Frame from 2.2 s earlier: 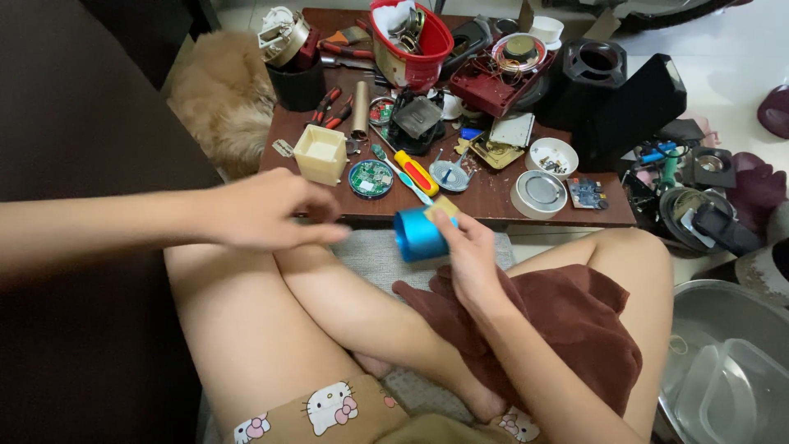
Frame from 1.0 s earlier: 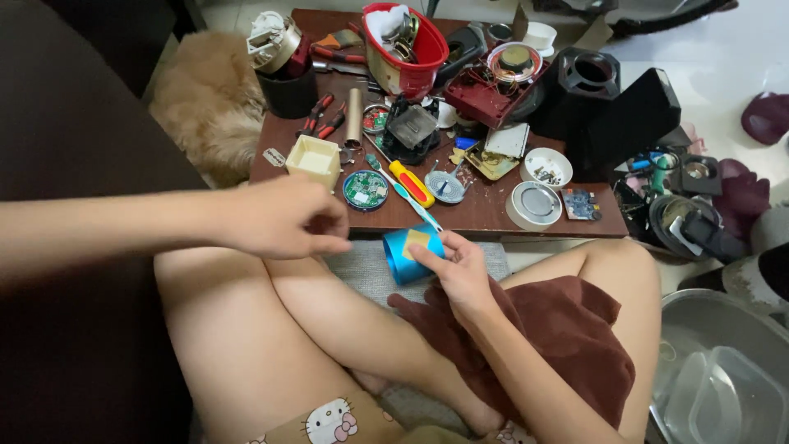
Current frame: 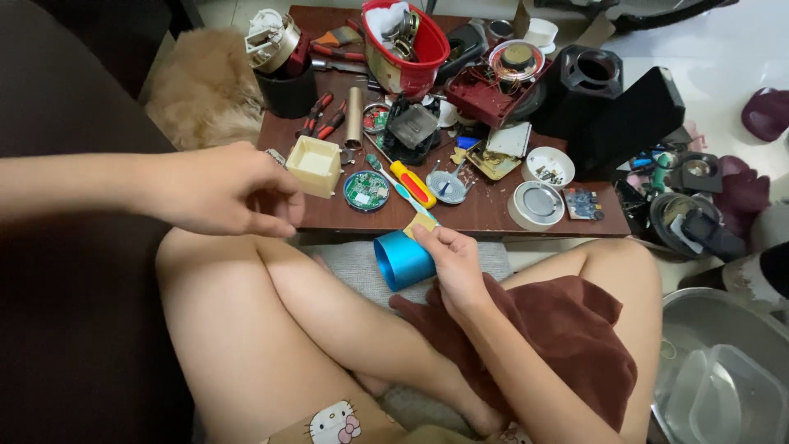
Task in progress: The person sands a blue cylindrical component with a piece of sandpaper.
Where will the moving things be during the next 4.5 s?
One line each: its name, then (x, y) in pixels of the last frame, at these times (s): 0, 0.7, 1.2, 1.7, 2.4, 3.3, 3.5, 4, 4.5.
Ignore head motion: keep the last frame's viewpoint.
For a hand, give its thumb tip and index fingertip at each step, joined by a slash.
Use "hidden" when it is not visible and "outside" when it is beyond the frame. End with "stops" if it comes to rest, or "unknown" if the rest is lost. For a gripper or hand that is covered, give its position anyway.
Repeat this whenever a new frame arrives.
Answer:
blue metal cylinder: (403, 259) (417, 272) (392, 254) (390, 231) (380, 230) (380, 254) (400, 260) (406, 258) (374, 231)
small piece of sandpaper: (419, 226) (431, 240) (409, 219) (415, 208) (413, 215) (395, 218) (418, 221) (427, 220) (373, 216)
left hand: (291, 237)/(290, 225) (275, 255)/(277, 246) (369, 219)/(340, 237) (363, 241)/(363, 233) (340, 247)/(345, 235) (348, 260)/(334, 261) (289, 265)/(279, 251) (297, 247)/(283, 235) (356, 220)/(350, 229)
right hand: (419, 228)/(416, 247) (429, 242)/(426, 258) (411, 225)/(405, 239) (415, 211)/(401, 214) (414, 214)/(402, 211) (398, 222)/(394, 231) (421, 223)/(412, 225) (428, 223)/(418, 225) (373, 223)/(367, 214)

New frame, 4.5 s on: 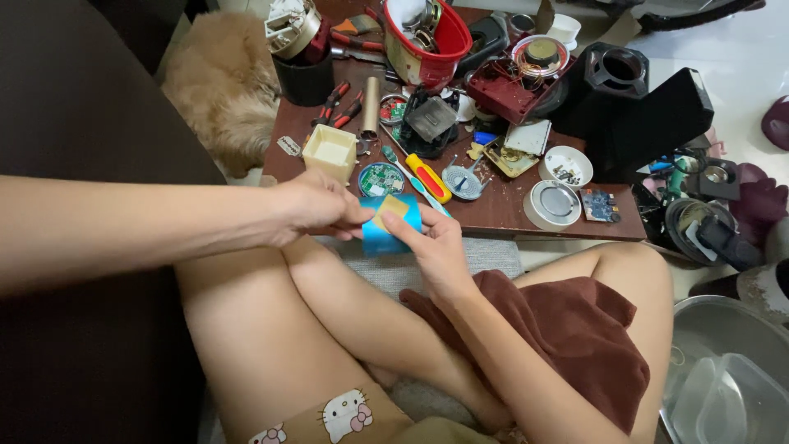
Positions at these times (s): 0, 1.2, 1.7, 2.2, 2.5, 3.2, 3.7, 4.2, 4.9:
blue metal cylinder: (390, 226) (371, 259) (387, 249) (431, 271) (437, 267) (454, 273) (432, 258) (441, 257) (445, 276)
small piece of sandpaper: (390, 211) (392, 247) (405, 239) hidden hidden hidden (460, 253) (467, 240) hidden
left hand: (371, 214)/(365, 223) (327, 225)/(324, 247) (361, 305)/(409, 221) (429, 309)/(439, 260) (444, 266)/(428, 253) (439, 240)/(437, 255) (423, 223)/(432, 238) (424, 227)/(435, 252) (439, 242)/(442, 268)
right hand: (390, 218)/(384, 208) (411, 244)/(408, 234) (412, 242)/(414, 235) (457, 259)/(456, 249) (468, 271)/(459, 251) (464, 269)/(463, 251) (451, 250)/(456, 241) (462, 247)/(462, 241) (459, 268)/(459, 257)

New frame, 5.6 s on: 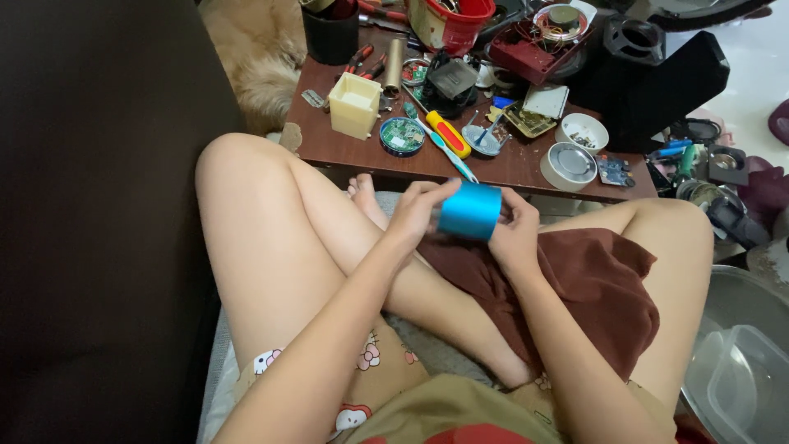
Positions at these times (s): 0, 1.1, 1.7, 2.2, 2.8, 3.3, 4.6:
blue metal cylinder: (470, 211) (470, 223) (465, 199) (457, 204) (462, 231) (464, 218) (463, 228)
left hand: (454, 187)/(440, 183) (452, 178)/(446, 235) (456, 185)/(446, 208) (442, 179)/(447, 190) (455, 201)/(458, 202) (448, 193)/(454, 198) (440, 193)/(441, 198)
right hand: (477, 212)/(480, 190) (478, 215)/(477, 198) (487, 196)/(486, 211) (483, 200)/(483, 195) (475, 220)/(480, 196) (483, 215)/(484, 197) (474, 220)/(472, 206)

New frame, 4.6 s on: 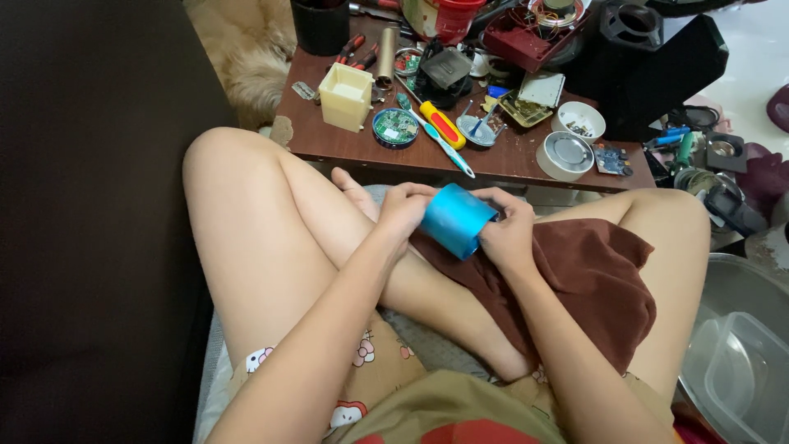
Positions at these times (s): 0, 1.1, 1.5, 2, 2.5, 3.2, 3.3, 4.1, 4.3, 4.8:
blue metal cylinder: (457, 221) (500, 189) (498, 194) (493, 210) (483, 216) (476, 221) (476, 219) stops
small piece of sandpaper: hidden (432, 227) (437, 226) (456, 204) (444, 213) (440, 217) (439, 218) (460, 212) (453, 210) (456, 207)
left hand: (434, 186)/(434, 190) (409, 179)/(417, 178) (440, 234)/(422, 212) (449, 195)/(444, 193) (441, 212)/(439, 214) (444, 222)/(440, 220) (438, 212)/(430, 212) (463, 214)/(449, 215) (450, 208)/(445, 210) (451, 202)/(445, 202)
right hand: (468, 212)/(466, 199) (499, 189)/(498, 186) (500, 193)/(500, 188) (491, 205)/(494, 178) (487, 205)/(488, 181) (493, 212)/(489, 190) (496, 210)/(490, 188) stops

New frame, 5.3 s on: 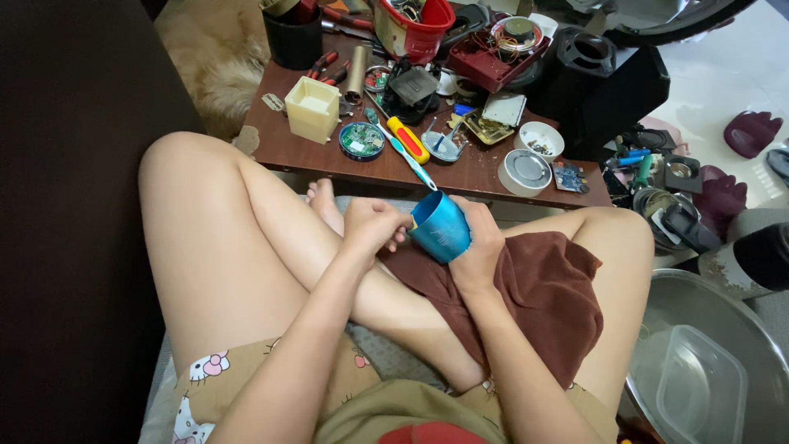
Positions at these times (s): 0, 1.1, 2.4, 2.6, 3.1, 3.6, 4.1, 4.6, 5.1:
blue metal cylinder: (439, 226) (436, 226) (437, 227) (437, 226) (436, 229) (435, 229) (434, 229) (426, 199) (428, 197)
small piece of sandpaper: (413, 224) (410, 210) (414, 222) (415, 218) (413, 228) (408, 230) (411, 221) (387, 196) (389, 195)
left hand: (409, 221)/(402, 226) (406, 203)/(408, 192) (434, 229)/(430, 229) (433, 225)/(429, 226) (437, 232)/(425, 228) (437, 233)/(422, 229) (432, 228)/(427, 220) (408, 198)/(408, 193) (399, 190)/(401, 185)
right hand: (447, 220)/(452, 198) (448, 223)/(450, 199) (440, 219)/(443, 201) (440, 218)/(443, 200) (440, 221)/(443, 201) (439, 223)/(442, 204) (441, 222)/(443, 203) (448, 214)/(458, 183) (418, 216)/(421, 203)

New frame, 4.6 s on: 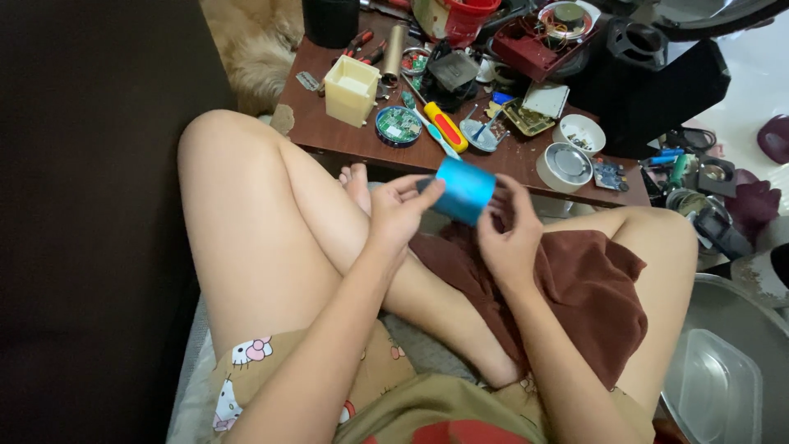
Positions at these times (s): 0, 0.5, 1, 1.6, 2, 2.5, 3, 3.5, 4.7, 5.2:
blue metal cylinder: (464, 190) (466, 188) (473, 206) (477, 190) (476, 200) (477, 200) (477, 200) (428, 156) (462, 184) (470, 186)
left hand: (444, 188)/(444, 182) (436, 179)/(437, 175) (449, 186)/(449, 192) (456, 207)/(446, 204) (347, 204)/(355, 190) (304, 184)/(310, 175) (315, 171)/(315, 158) (406, 136)/(397, 155) (332, 162)/(336, 152) (353, 164)/(357, 154)
right hand: (486, 206)/(499, 176) (458, 207)/(460, 194) (459, 213)/(458, 209) (460, 207)/(468, 197) (461, 206)/(466, 206) (463, 206)/(467, 203) (462, 205)/(466, 203) (421, 187)/(422, 184) (455, 196)/(457, 182) (464, 197)/(465, 184)

